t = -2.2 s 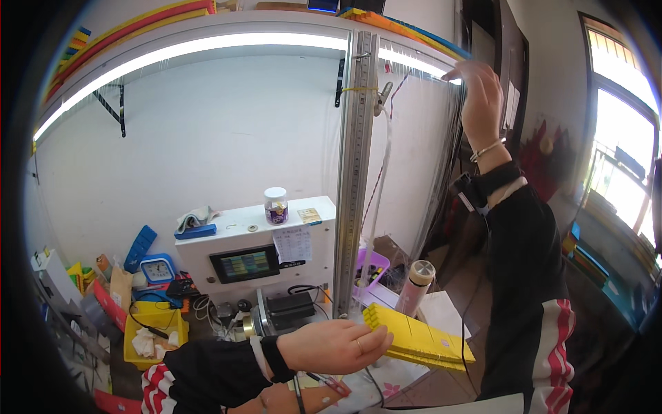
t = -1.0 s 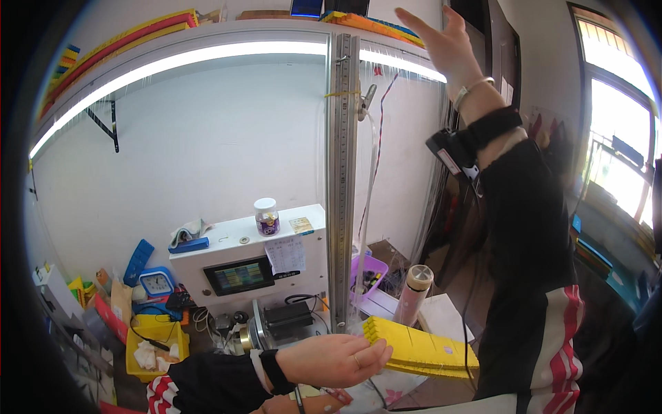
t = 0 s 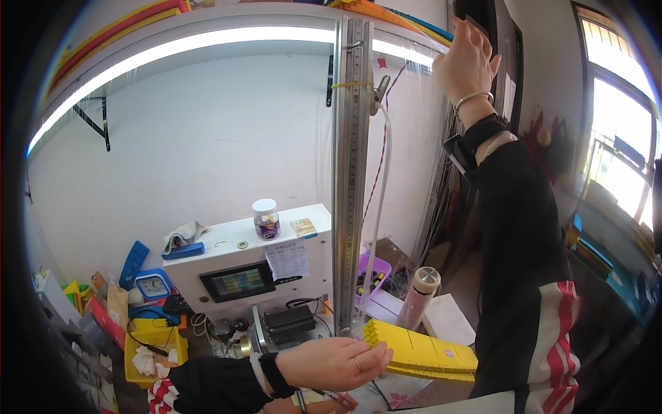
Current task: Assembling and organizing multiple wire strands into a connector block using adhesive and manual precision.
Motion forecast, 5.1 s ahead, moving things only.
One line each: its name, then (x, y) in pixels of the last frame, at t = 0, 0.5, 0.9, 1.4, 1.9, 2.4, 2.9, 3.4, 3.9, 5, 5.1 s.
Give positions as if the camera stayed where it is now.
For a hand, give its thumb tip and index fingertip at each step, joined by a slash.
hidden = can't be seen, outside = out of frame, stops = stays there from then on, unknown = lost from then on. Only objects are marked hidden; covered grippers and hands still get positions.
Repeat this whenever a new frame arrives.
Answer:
yellow notched foam boards: (422, 352) (418, 354) (416, 358) (405, 378) outside (407, 408) (412, 410) (444, 401) (497, 339) (144, 276) (240, 329)
bunch of thin clear strands: (434, 166) (439, 211) (442, 249) hidden hidden hidden hidden hidden (561, 332) (579, 368) (548, 359)
left hand: (368, 368)/(389, 355) (365, 370)/(387, 359) (360, 374)/(381, 363) (321, 396)/(338, 386) outside outside outside/(309, 410) outside/(297, 385) outside/(176, 374) (114, 335)/(132, 318) (171, 373)/(192, 353)
right hand: (444, 53)/(452, 17) (390, 145)/(390, 106) (474, 176)/(460, 145) (585, 263)/(578, 250) (506, 363)/(481, 365) (501, 382)/(493, 367) (507, 378)/(503, 366) (582, 346)/(566, 315) outside/(520, 364) (622, 307)/(626, 291) (597, 337)/(597, 328)

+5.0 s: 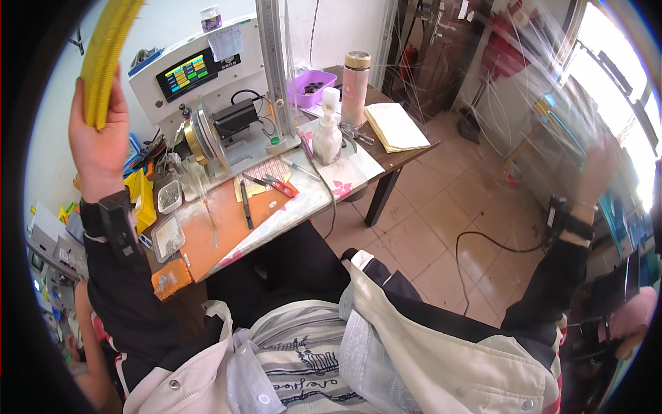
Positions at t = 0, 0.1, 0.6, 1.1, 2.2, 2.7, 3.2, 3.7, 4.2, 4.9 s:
yellow notched foam boards: (116, 26) (166, 30) (187, 26) (64, 101) hidden hidden hidden hidden hidden (58, 237)
bunch of thin clear strands: (528, 93) (494, 118) (423, 75) (361, 191) (397, 183) (314, 245) (264, 281) (275, 277) hidden hidden
left hand: (77, 92)/(96, 68) (108, 83)/(128, 63) (116, 138)/(128, 122) (76, 210)/(79, 190) unknown
right hand: (591, 146)/(593, 131) (565, 173)/(563, 162) (459, 236)/(459, 228) (443, 223)/(442, 220) (455, 167)/(455, 166) (460, 149)/(460, 150) (488, 150)/(484, 150) (401, 53)/(433, 55) (343, 30)/(376, 12) (395, 2)/(393, 10)

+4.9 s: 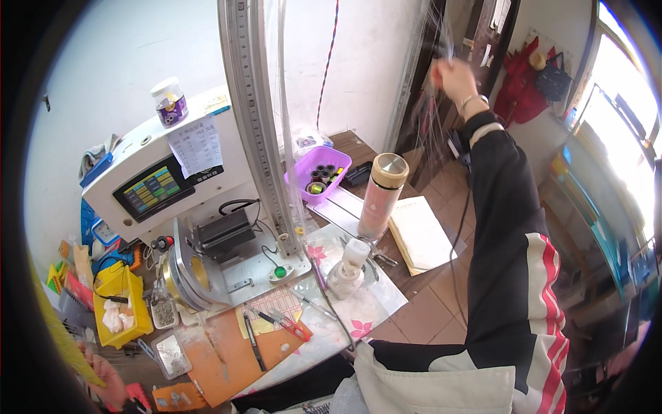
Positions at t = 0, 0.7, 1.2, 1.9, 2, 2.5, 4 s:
yellow notched foam boards: hidden (122, 265) (395, 332) (637, 176) (635, 189) (486, 281) (398, 288)
left hand: (82, 362)/(77, 342) (101, 355)/(83, 343) (270, 347)/(279, 320) (404, 336)/(407, 304) (347, 333)/(352, 314) (357, 356)/(352, 325) (362, 341)/(362, 318)
right hand: (437, 62)/(434, 73) (487, 165)/(493, 155) (539, 279)/(513, 274) unknown

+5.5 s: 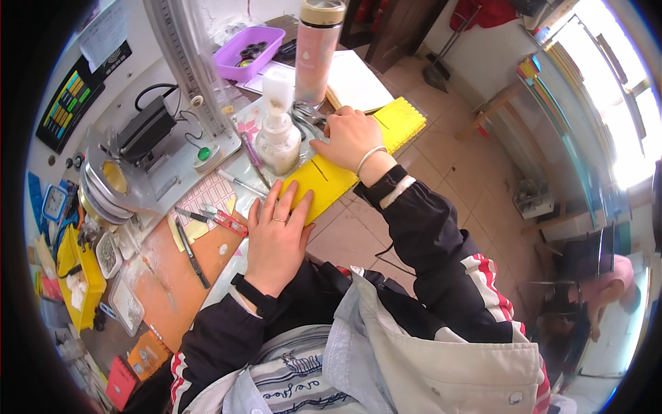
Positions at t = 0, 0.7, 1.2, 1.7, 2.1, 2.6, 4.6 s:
yellow notched foam boards: (346, 166) (349, 163) (349, 167) (347, 168) (347, 168) (348, 170) (332, 177)
metal spring clamp: (310, 117) (445, 93) (342, 251) (333, 244) (332, 240) (318, 226) (301, 249)
left hand: (306, 227)/(307, 195) (305, 226)/(308, 193) (289, 217)/(301, 194) (283, 216)/(301, 195) (282, 217)/(301, 195) (283, 218)/(297, 192) (293, 215)/(291, 175)
right hand: (319, 138)/(334, 132) (438, 128)/(439, 121) (365, 268)/(370, 259) (351, 259)/(363, 256) (351, 254)/(365, 250) (335, 240)/(347, 237) (401, 177)/(407, 165)

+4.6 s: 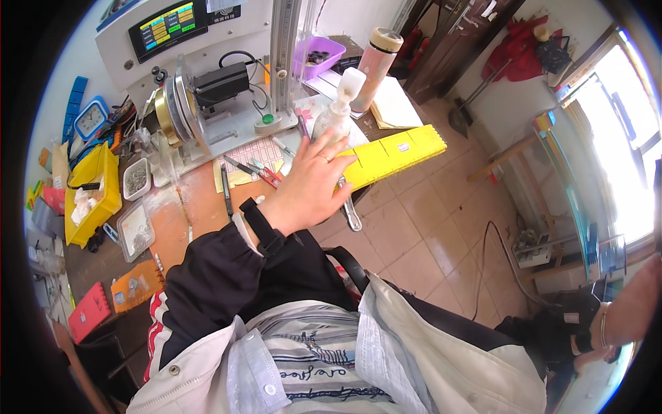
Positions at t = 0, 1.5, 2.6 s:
left hand: (344, 186)/(352, 154) (220, 222)/(224, 210) (271, 244)/(285, 257)

